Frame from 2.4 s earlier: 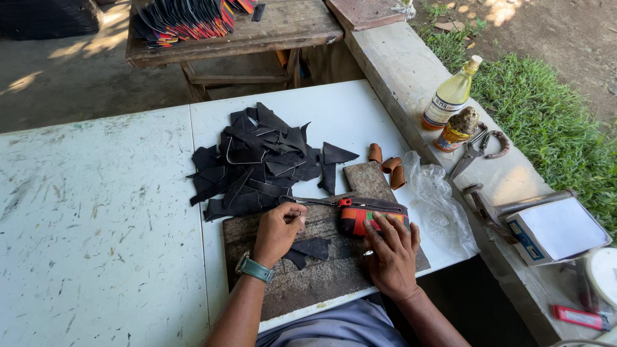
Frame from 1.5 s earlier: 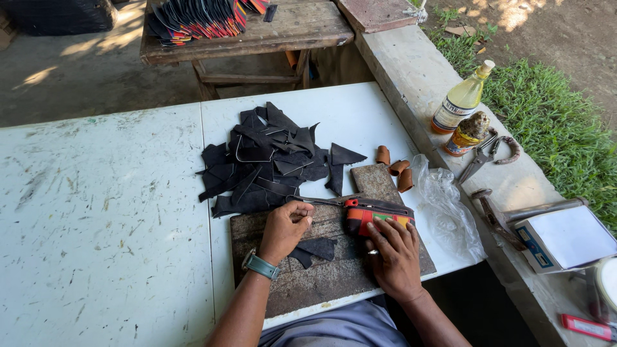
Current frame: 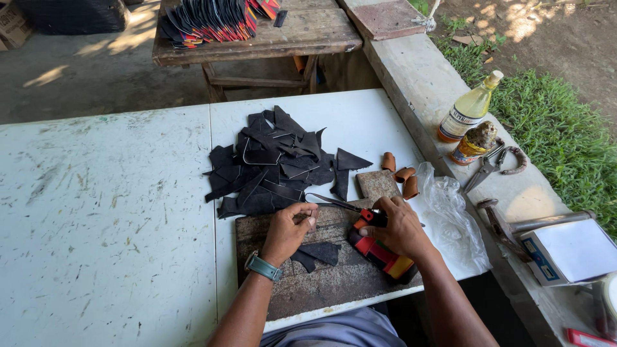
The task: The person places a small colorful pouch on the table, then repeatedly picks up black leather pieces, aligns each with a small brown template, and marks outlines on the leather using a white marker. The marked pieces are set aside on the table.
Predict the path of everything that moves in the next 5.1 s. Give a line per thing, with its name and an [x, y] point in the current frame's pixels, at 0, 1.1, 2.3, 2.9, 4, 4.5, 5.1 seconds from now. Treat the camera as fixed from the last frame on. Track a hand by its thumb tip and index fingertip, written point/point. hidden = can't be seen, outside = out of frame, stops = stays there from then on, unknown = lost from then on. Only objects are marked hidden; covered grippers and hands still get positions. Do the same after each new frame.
colorful patchwork pouch: [383, 252] [370, 217] [342, 224] [337, 233] [360, 249] stops
small brown template strip: hidden [349, 210] [319, 220] [333, 213] hidden hidden [311, 240]
left hand: [312, 219]/[317, 207] [342, 220]/[345, 199] [319, 232]/[323, 212] [319, 243]/[323, 224] [334, 241]/[320, 228] [325, 237]/[316, 217] [280, 190]/[318, 196]
right hand: [361, 233]/[377, 210] [361, 224]/[376, 195] [338, 237]/[344, 212] [341, 247]/[343, 221] [343, 244]/[332, 221] [339, 243]/[330, 223] [338, 238]/[331, 223]

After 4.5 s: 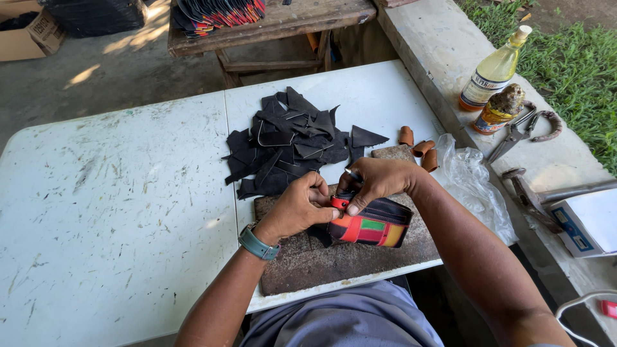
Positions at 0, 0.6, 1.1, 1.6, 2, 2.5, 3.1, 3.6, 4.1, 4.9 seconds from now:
colorful patchwork pouch: [373, 223] [373, 222] [373, 222] [368, 212] [365, 199] [366, 172] [364, 199] [367, 196] [374, 123] [391, 116]
small brown template strip: hidden [322, 215] [324, 208] [328, 190] [319, 181] [336, 172] [351, 188] [344, 186] [333, 160] [321, 178]
white marker pen: [351, 173] [357, 171] [358, 169] [365, 165] [368, 155] hidden hidden hidden hidden [390, 81]
left hand: [337, 212]/[327, 194] [289, 168]/[328, 172] [318, 188]/[329, 189] [338, 203]/[325, 193] [326, 186]/[312, 171] [341, 181]/[320, 148] [347, 207]/[342, 174] [343, 201]/[334, 166] [331, 166]/[320, 146] [314, 176]/[308, 172]
right hand: [351, 217]/[342, 199] [350, 213]/[344, 198] [348, 208]/[344, 194] [361, 208]/[338, 182] [359, 194]/[343, 161] [367, 180]/[362, 163] [374, 214]/[357, 173] [373, 204]/[371, 158] [382, 114]/[374, 96] [385, 85]/[385, 68]

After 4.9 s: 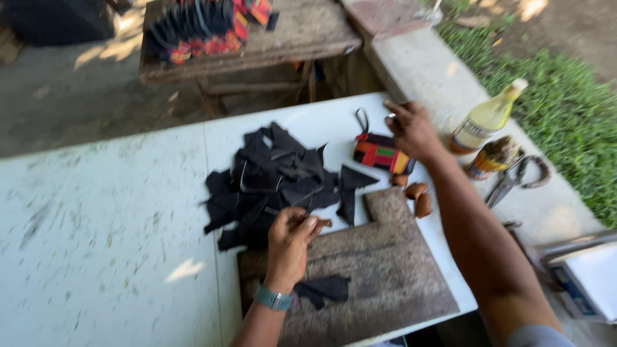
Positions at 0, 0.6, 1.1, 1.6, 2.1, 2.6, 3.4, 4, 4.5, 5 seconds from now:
small brown template strip: [320, 224] [332, 259] [344, 271] [386, 247] [380, 240] hidden hidden hidden [346, 275] [346, 272]
black leather piece: [324, 290] [324, 290] [324, 290] [342, 251] [341, 253] [353, 270] [351, 275] [359, 301] [342, 292] [352, 287]
white marker pen: [391, 117] [385, 244] [371, 239] [416, 235] [400, 243] [402, 255] [391, 253] [380, 260] [358, 264] [346, 253]
left hand: [312, 221]/[305, 216] [324, 255]/[320, 246] [336, 266]/[331, 256] [340, 258]/[333, 246] [344, 272]/[333, 252] [337, 268]/[332, 261] [327, 274]/[328, 256] [356, 316]/[368, 294] [324, 291]/[338, 281] [338, 270]/[336, 267]
right hand: [387, 121]/[386, 103] [392, 232]/[367, 212] [357, 259]/[351, 253] [388, 253]/[387, 250] [381, 258]/[375, 244] [375, 270]/[367, 276] [373, 273]/[375, 284] [370, 285]/[367, 287] [357, 287]/[344, 272] [352, 271]/[350, 271]

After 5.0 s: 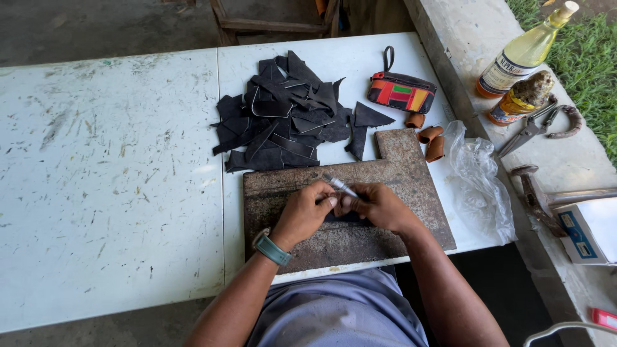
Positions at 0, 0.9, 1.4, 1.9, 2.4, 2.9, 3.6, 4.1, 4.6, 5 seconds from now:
small brown template strip: [341, 205] [342, 213] [344, 213] [342, 210] [341, 211] [353, 214] hidden hidden hidden hidden
black leather piece: [344, 217] [335, 200] [336, 199] [323, 204] stops
white marker pen: [343, 188] [376, 205] [377, 205] [384, 201] [359, 176] [413, 162] [349, 186] [333, 199] [335, 194] [346, 189]
left hand: [333, 201]/[332, 199] [332, 215]/[331, 196] [333, 216]/[332, 198] [342, 236]/[344, 217] [366, 242]/[351, 220] [345, 234]/[341, 233] [371, 245]/[365, 252] [371, 250]/[362, 254] [371, 250]/[361, 256] [366, 252]/[346, 221]
right hand: [347, 204]/[345, 206] [360, 212]/[362, 197] [362, 212]/[362, 195] [366, 204]/[367, 191] [347, 194]/[343, 187] [398, 169]/[396, 164] [342, 207]/[342, 201] [328, 213]/[330, 206] [330, 208]/[330, 201] [341, 205]/[340, 200]

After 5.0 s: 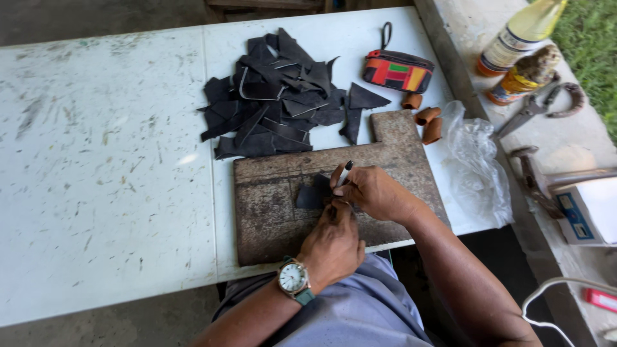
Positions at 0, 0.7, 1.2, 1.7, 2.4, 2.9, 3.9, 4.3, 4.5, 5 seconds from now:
white marker pen: [343, 175] [374, 174] [373, 183] [383, 190] [379, 192] [376, 193] [373, 191] [372, 189] [378, 191] [356, 198]
left hand: [363, 239]/[343, 208] [360, 233]/[345, 206] [339, 215]/[348, 200] [337, 208]/[351, 202] [340, 202]/[350, 201] [334, 206]/[349, 201] [330, 206]/[345, 200] [332, 208]/[347, 200] [331, 209]/[347, 201] [333, 207]/[347, 196]
right hand: [338, 192]/[337, 186] [361, 188]/[361, 183] [366, 194]/[367, 191] [370, 202]/[369, 196] [365, 206]/[366, 197] [363, 204]/[364, 196] [359, 205]/[360, 198] [360, 203]/[364, 198] [362, 202]/[365, 196] [342, 209]/[344, 204]

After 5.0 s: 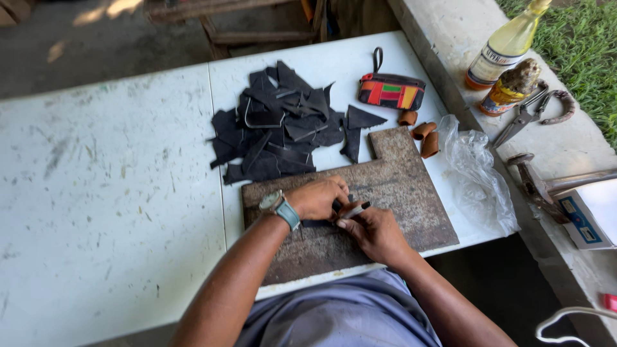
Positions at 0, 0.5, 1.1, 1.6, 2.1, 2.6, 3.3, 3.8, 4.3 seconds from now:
small brown template strip: hidden hidden [339, 193] [332, 194] [329, 218] [336, 232] [327, 218] [339, 208] [347, 204]
black leather piece: [328, 216] [328, 216] [353, 197] [348, 195] [348, 188] [356, 198] [344, 204] stops
white marker pen: [354, 211] [393, 191] [376, 199] [374, 195] [386, 192] [395, 198] [371, 208] stops
left hand: [334, 222]/[348, 210] [342, 216]/[352, 211] [333, 197]/[331, 194] [322, 199]/[322, 197] [318, 222]/[315, 217] [323, 237]/[321, 231] [320, 217]/[317, 215] [336, 210]/[334, 203] [342, 205]/[334, 199]
right hand: [342, 223]/[343, 218] [374, 201]/[375, 198] [362, 213]/[363, 192] [359, 217]/[361, 183] [361, 196]/[362, 186] [368, 203]/[369, 195] [360, 224]/[363, 201] [360, 222]/[365, 196] [362, 221]/[367, 193]

